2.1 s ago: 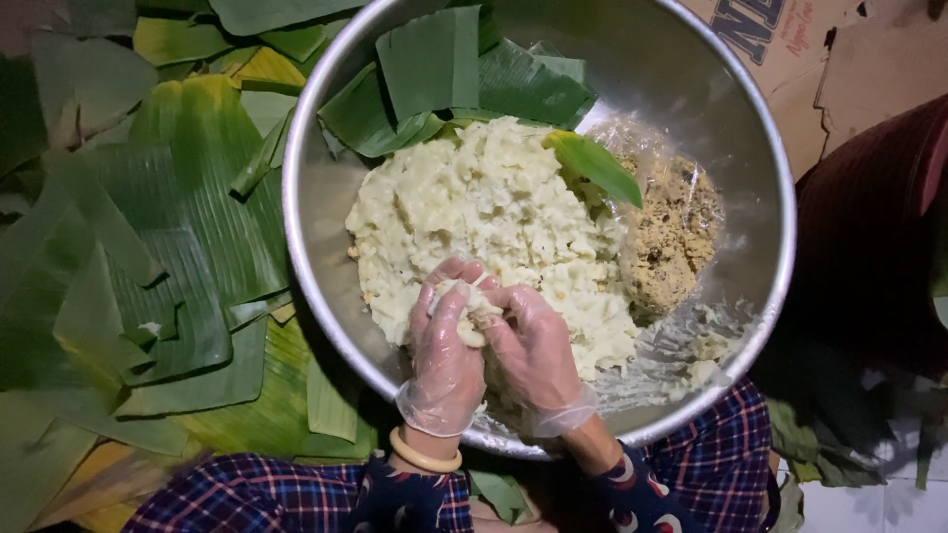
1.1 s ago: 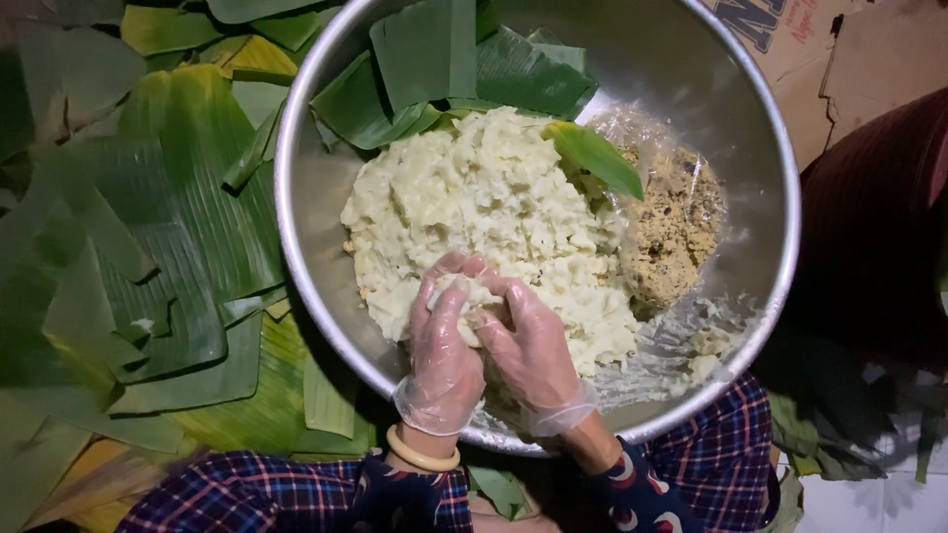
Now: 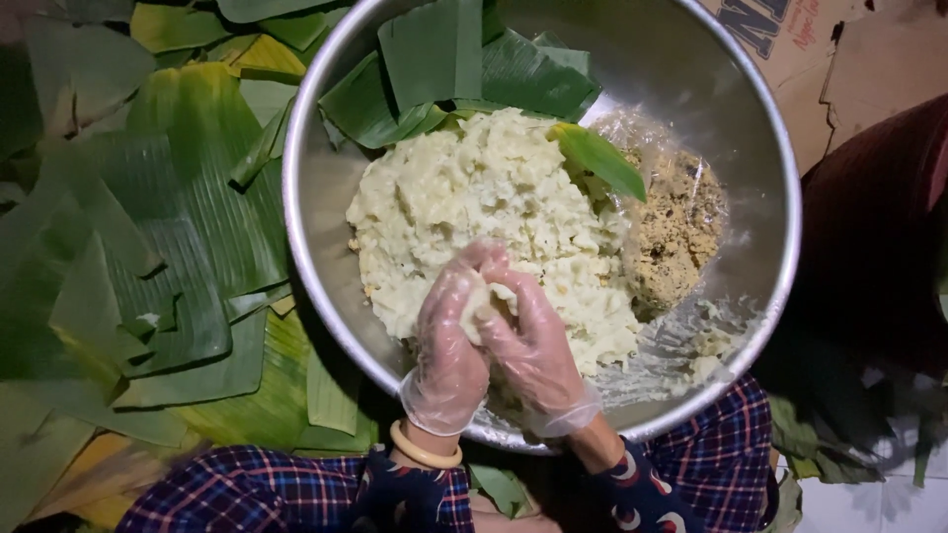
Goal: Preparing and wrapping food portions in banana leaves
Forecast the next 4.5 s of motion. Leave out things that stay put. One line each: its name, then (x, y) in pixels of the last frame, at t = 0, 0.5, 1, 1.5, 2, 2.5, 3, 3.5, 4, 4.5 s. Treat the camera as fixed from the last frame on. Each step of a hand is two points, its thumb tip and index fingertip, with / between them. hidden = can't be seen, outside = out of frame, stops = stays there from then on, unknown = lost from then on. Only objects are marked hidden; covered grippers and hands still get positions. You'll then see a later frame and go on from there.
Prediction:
left hand: (463, 278)/(477, 251) (448, 282)/(453, 250) (444, 281)/(473, 227) (461, 301)/(477, 253) (479, 320)/(475, 291) (479, 283)/(487, 254) (461, 285)/(471, 262) (420, 324)/(433, 303) (414, 336)/(429, 314) (407, 343)/(425, 318)
right hand: (478, 308)/(476, 282) (480, 289)/(500, 239) (473, 304)/(488, 241) (460, 337)/(449, 271) (455, 338)/(452, 266) (457, 331)/(453, 275) (454, 320)/(448, 276) stops

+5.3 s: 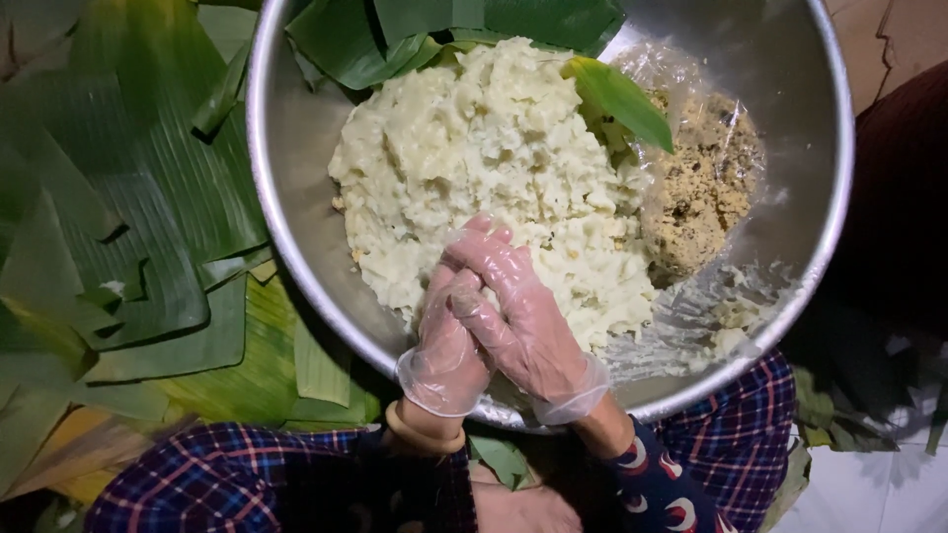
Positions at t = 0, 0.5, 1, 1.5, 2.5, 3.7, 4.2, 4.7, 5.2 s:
small pale dough portion: (481, 299) (474, 297) (479, 274) (474, 274) (476, 244) (539, 270) (542, 274) (531, 266) (524, 293)
left hand: (447, 273)/(477, 234) (442, 251)/(474, 218) (477, 279)/(475, 213) (462, 254)/(465, 215) (483, 254)/(490, 250) unknown
right hand: (453, 297)/(443, 246) (471, 274)/(455, 246) (513, 254)/(503, 207) (475, 284)/(478, 248) (468, 288)/(497, 223) (532, 276)/(517, 230) (528, 274)/(520, 238) (549, 271)/(531, 227) (630, 234)/(602, 208)

